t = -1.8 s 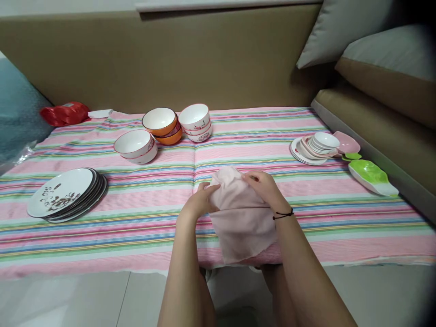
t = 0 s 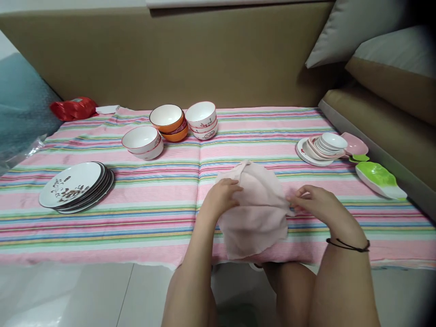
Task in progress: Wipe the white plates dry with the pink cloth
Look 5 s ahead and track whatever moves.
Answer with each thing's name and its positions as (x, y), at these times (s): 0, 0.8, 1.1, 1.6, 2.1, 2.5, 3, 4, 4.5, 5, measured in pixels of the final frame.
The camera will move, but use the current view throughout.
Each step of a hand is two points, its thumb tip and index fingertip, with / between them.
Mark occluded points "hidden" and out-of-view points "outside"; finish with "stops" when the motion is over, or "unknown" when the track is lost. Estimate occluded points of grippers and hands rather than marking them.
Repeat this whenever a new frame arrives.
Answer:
pink cloth: (253, 209) (268, 212) (268, 211) (268, 202) (266, 201) (265, 201) (267, 199) (253, 205) (252, 208) (250, 209)
left hand: (236, 202)/(244, 189) (260, 222)/(252, 186) (254, 209)/(250, 181) (216, 189)/(216, 189) (220, 188)/(216, 190) (217, 186)/(215, 187) (220, 189)/(216, 190) (228, 172)/(233, 173) (228, 174)/(232, 176) (228, 176)/(234, 176)
right hand: (283, 194)/(293, 200) (321, 222)/(330, 215) (273, 187)/(272, 185) (229, 192)/(228, 176) (223, 199)/(224, 180) (225, 191)/(219, 180) (225, 192)/(227, 175) (249, 170)/(251, 177) (246, 175)/(250, 178) (246, 173)/(237, 163)

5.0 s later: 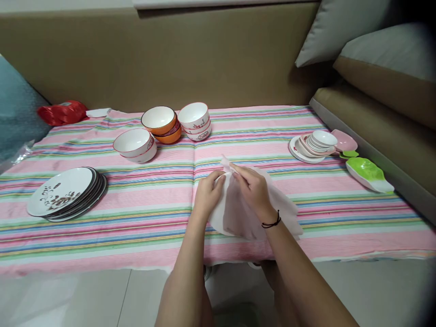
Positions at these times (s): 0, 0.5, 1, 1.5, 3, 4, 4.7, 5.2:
pink cloth: (244, 209) (243, 208) (246, 205) (248, 202) (244, 205) (239, 203) stops
left hand: (221, 177)/(227, 176) (220, 176)/(224, 173) (222, 174)/(227, 172) (228, 178)/(232, 177) (222, 180)/(224, 177) (216, 180)/(223, 173) (212, 178)/(222, 173) (217, 179)/(223, 172)
right hand: (239, 173)/(230, 164) (237, 173)/(237, 172) (248, 169)/(244, 170) (250, 165)/(256, 183) (235, 176)/(230, 173) (233, 174)/(228, 168) (240, 171)/(246, 180) (235, 172)/(239, 175)

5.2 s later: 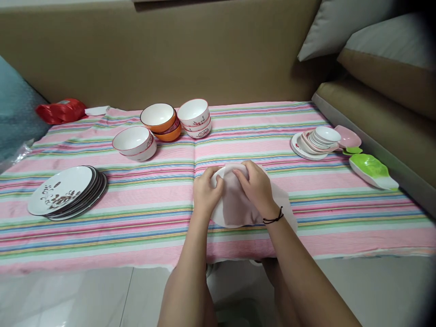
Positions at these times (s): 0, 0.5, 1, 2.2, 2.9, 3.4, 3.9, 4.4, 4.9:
white plate: (230, 196) (230, 198) (229, 198) (230, 199) (227, 183) (225, 172) (227, 184) (227, 188) (216, 171)
left hand: (218, 177)/(224, 170) (220, 175)/(225, 171) (221, 176)/(226, 171) (222, 175)/(226, 171) (199, 169)/(201, 168) (191, 161)/(207, 156) (207, 167)/(215, 163) (209, 170)/(217, 166) (190, 165)/(201, 160)
right hand: (236, 169)/(240, 173) (235, 170)/(242, 176) (233, 173)/(230, 169) (237, 173)/(231, 170) (249, 164)/(257, 175) (254, 161)/(253, 175) (245, 168)/(249, 168) (246, 168)/(254, 174) (243, 167)/(254, 180)

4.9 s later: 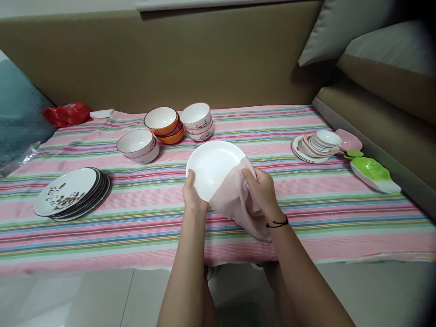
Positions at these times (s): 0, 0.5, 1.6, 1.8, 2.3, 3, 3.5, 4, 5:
pink cloth: (238, 198) (244, 202) (244, 200) (242, 204) (237, 202) (236, 199) (237, 180) (239, 183) (239, 189)
white plate: (218, 174) (230, 193) (231, 193) (229, 196) (217, 175) (234, 198) (227, 184) (229, 187) (225, 182)
left hand: (193, 168)/(203, 162) (215, 176)/(224, 172) (214, 174)/(223, 171) (216, 177)/(224, 172) (193, 169)/(203, 163) (219, 176)/(227, 172) (205, 172)/(217, 168) (211, 171)/(221, 168) (205, 171)/(209, 167)
right hand: (245, 170)/(255, 183) (249, 171)/(266, 182) (247, 171)/(262, 182) (244, 172)/(262, 183) (238, 176)/(244, 179) (229, 176)/(232, 164) (212, 194)/(210, 173) (214, 194)/(212, 175) (224, 183)/(227, 167)

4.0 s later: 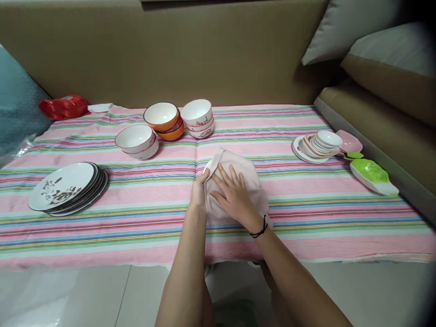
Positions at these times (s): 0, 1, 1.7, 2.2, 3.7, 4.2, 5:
pink cloth: (238, 182) (239, 187) (231, 177) (240, 186) (236, 186) (236, 187) (232, 173)
white plate: (229, 185) (225, 180) (217, 175) (232, 184) (229, 184) (218, 174) (221, 175)
left hand: (211, 169)/(221, 166) (205, 169)/(209, 164) (194, 167)/(203, 162) (215, 170)/(218, 163) (205, 167)/(211, 166) (190, 163)/(205, 159) (195, 165)/(208, 163)
right hand: (213, 191)/(211, 173) (223, 181)/(227, 165) (215, 190)/(210, 176) (217, 191)/(212, 175) (209, 195)/(202, 179) (216, 187)/(216, 170) (210, 193)/(200, 177)

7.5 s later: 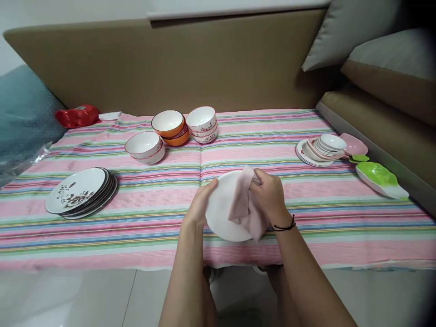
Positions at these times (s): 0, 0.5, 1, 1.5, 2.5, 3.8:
pink cloth: (248, 203) (244, 188) (244, 192) (239, 185) (244, 179) (256, 188)
white plate: (233, 205) hidden hidden hidden hidden (236, 180)
right hand: (252, 181)/(256, 186) (221, 193)/(215, 171) (226, 182)/(232, 161) (227, 191)/(213, 176) (230, 193)/(227, 172) (264, 168)/(264, 175)

